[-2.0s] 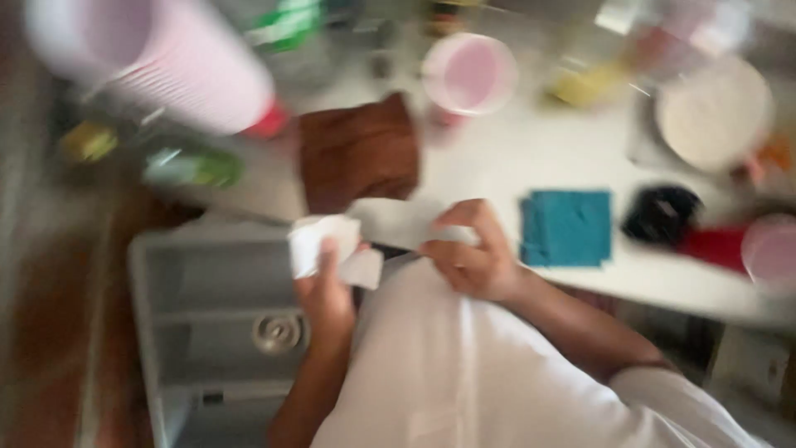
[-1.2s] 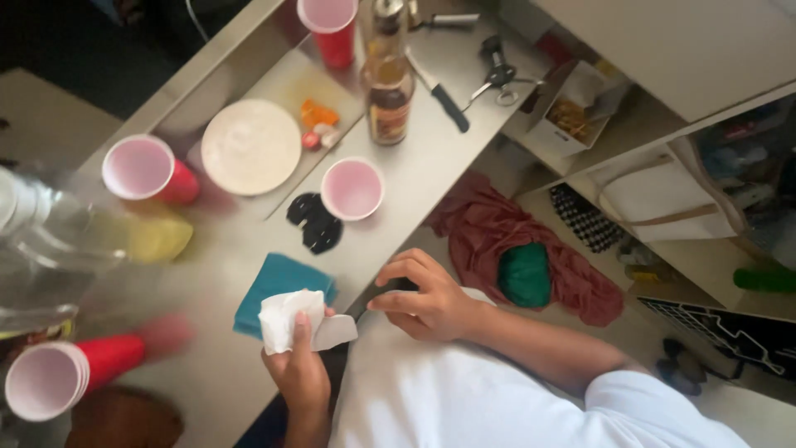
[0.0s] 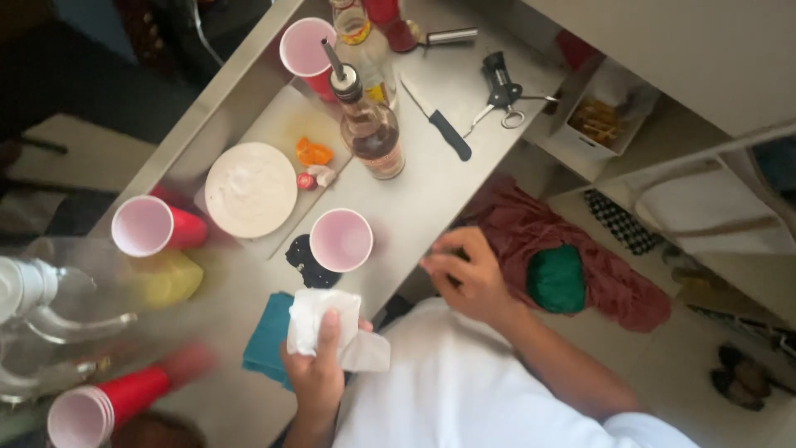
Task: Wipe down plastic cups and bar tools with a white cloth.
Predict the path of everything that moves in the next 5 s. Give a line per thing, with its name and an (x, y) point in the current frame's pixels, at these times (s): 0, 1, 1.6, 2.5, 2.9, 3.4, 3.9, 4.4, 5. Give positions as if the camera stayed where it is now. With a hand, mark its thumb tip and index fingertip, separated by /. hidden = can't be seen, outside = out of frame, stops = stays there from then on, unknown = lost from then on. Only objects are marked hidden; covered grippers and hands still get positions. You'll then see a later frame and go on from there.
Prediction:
white paper cloth: (330, 326) (475, 228) (455, 194) (456, 150) (456, 148) (431, 136) (461, 137) (428, 144) (411, 141)
black-handled serrated knife: (437, 118) (466, 91) (507, 109) (485, 170) (485, 174) (488, 170) (488, 167) (482, 175) (487, 176)
left hand: (331, 314)/(341, 305) (473, 215)/(472, 212) (443, 191)/(446, 181) (454, 177)/(456, 147) (475, 163)/(468, 155) (446, 151)/(438, 141) (479, 155)/(470, 148) (445, 155)/(437, 147) (432, 154)/(421, 147)
right hand: (432, 265)/(429, 262) (489, 123)/(493, 101) (535, 127)/(530, 117) (516, 184)/(502, 180) (519, 187)/(500, 183) (530, 184)/(512, 187) (526, 177)/(509, 180) (529, 189)/(513, 192) (530, 188)/(513, 190)

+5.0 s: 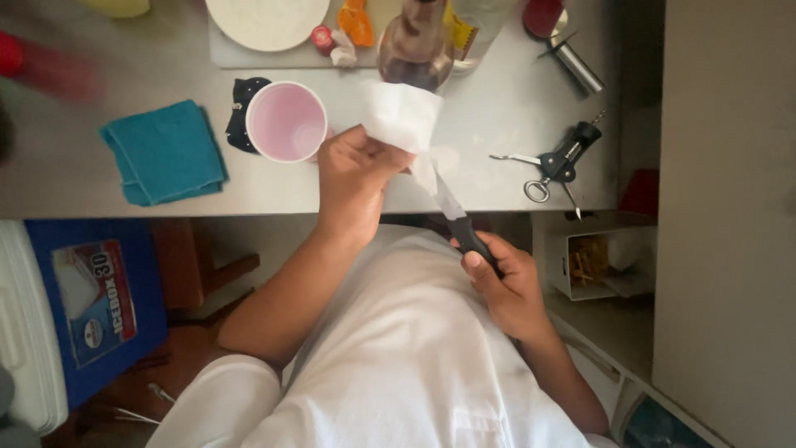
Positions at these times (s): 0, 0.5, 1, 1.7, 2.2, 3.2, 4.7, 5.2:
white paper cloth: (403, 121) (421, 130) (433, 135) (424, 116) (458, 149) (452, 144) (480, 163) (477, 164)
black-handled serrated knife: (453, 209) (456, 203) (462, 204) (459, 207) (467, 202) (492, 207) (490, 202) (490, 196)
left hand: (410, 150)/(408, 135) (427, 164)/(425, 150) (439, 169)/(433, 160) (428, 148)/(428, 138) (456, 180)/(457, 163) (444, 171)/(452, 157) (469, 190)/(477, 171) (463, 189)/(473, 174)
right hand: (468, 256)/(457, 243) (466, 248)/(453, 235) (469, 249)/(455, 233) (469, 251)/(455, 239) (473, 241)/(459, 228) (499, 243)/(488, 228) (493, 237)/(487, 228) (493, 233)/(482, 224)

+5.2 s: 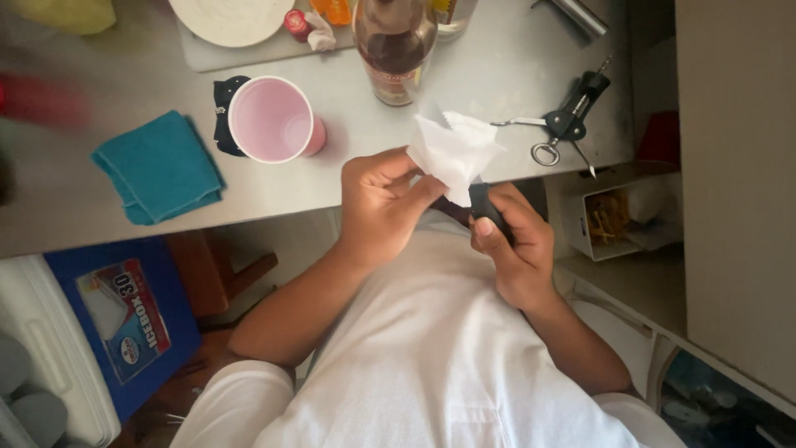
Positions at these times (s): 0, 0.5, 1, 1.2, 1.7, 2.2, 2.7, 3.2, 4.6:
white paper cloth: (454, 151) (406, 125) (447, 159) (462, 168) (423, 121) (457, 147) (477, 161) (405, 103) (151, 383)
black-handled serrated knife: (474, 182) (486, 172) (481, 160) (492, 154) (465, 170) (472, 176) (476, 170) (465, 186) (136, 312)
left hand: (442, 179)/(451, 162) (406, 147)/(409, 128) (447, 182)/(454, 162) (475, 207)/(482, 175) (430, 153)/(440, 130) (443, 161)/(437, 133) (460, 174)/(464, 152) (400, 117)/(400, 104) (132, 396)/(148, 367)
right hand: (482, 221)/(470, 212) (495, 220)/(477, 206) (496, 216)/(488, 183) (499, 210)/(495, 181) (474, 220)/(471, 193) (480, 220)/(473, 190) (480, 218)/(477, 187) (477, 235)/(477, 202) (209, 357)/(208, 358)

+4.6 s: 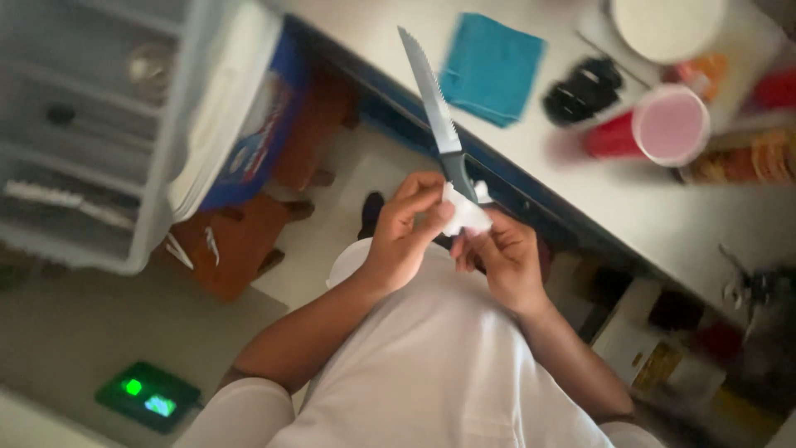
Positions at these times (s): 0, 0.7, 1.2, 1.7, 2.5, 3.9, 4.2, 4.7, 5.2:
white paper cloth: (464, 213) (321, 167) (261, 131) (199, 107) (162, 135) (200, 133) (193, 132) (189, 118) (213, 120)
black-handled serrated knife: (449, 147) (349, 96) (283, 65) (201, 68) (175, 90) (226, 57) (232, 52) (217, 16) (217, 16)
left hand: (447, 210)/(463, 198) (307, 163)/(321, 157) (247, 135)/(252, 118) (185, 120)/(194, 110) (154, 136)/(159, 132) (193, 132)/(189, 125) (190, 133)/(180, 124) (184, 119)/(175, 111) (205, 120)/(202, 110)
right hand: (472, 228)/(458, 227) (365, 184)/(362, 200) (295, 153)/(293, 158) (217, 126)/(224, 139) (188, 132)/(210, 143) (235, 74)/(249, 91) (233, 62)/(258, 79) (240, 60)/(254, 70) (254, 76)/(267, 87)

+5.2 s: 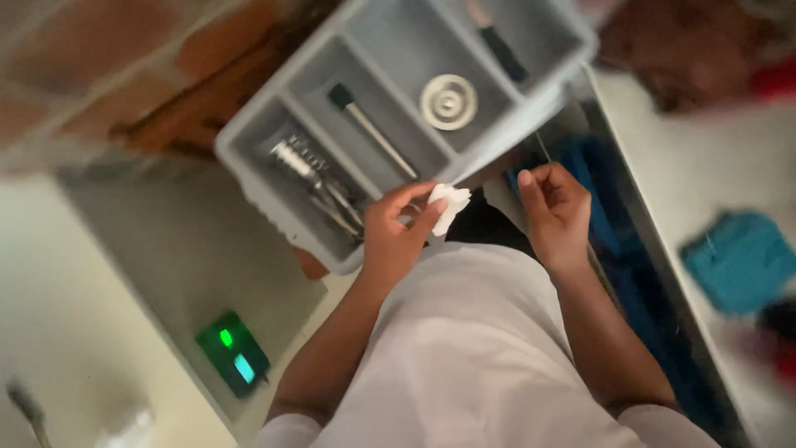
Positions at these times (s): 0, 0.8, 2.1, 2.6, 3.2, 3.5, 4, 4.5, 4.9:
white paper cloth: (449, 205) (586, 297) outside outside outside outside outside outside outside
left hand: (442, 203)/(439, 185) (586, 291)/(588, 275) outside outside outside outside outside outside outside
right hand: (524, 175)/(527, 190) (673, 332)/(670, 339) outside outside outside outside outside outside outside

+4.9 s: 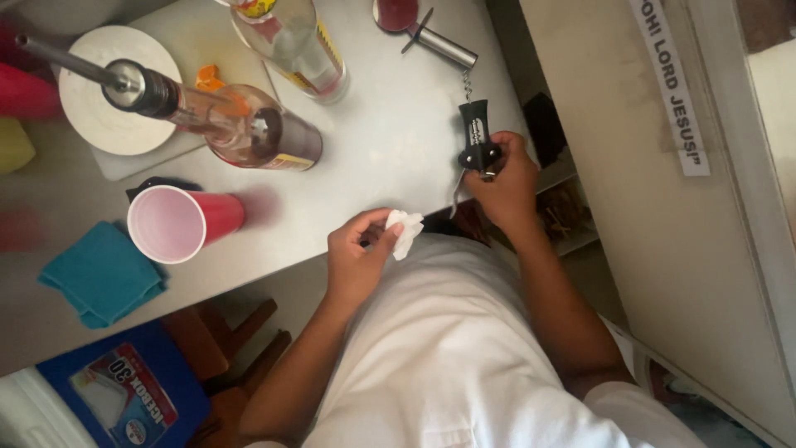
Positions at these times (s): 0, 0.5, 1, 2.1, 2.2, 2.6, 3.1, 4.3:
white paper cloth: (404, 231) (377, 204) (380, 199) (348, 221) (350, 230) (328, 260) (291, 279) (275, 293)
black winged corkscrew: (478, 143) (448, 169) (439, 189) (384, 208) (384, 200) (373, 199) (353, 238) (321, 288)
left hand: (398, 229)/(394, 214) (364, 203)/(361, 184) (368, 187)/(377, 172) (377, 206)/(371, 211) (385, 224)/(373, 219) (354, 246)/(344, 240) (324, 269)/(310, 267) (311, 299)/(294, 286)
right hand: (470, 171)/(491, 139) (442, 209)/(442, 167) (426, 231)/(425, 187) (424, 228)/(420, 206) (426, 222)/(423, 201) (407, 222)/(406, 201) (395, 216)/(385, 214) (393, 234)/(365, 225)

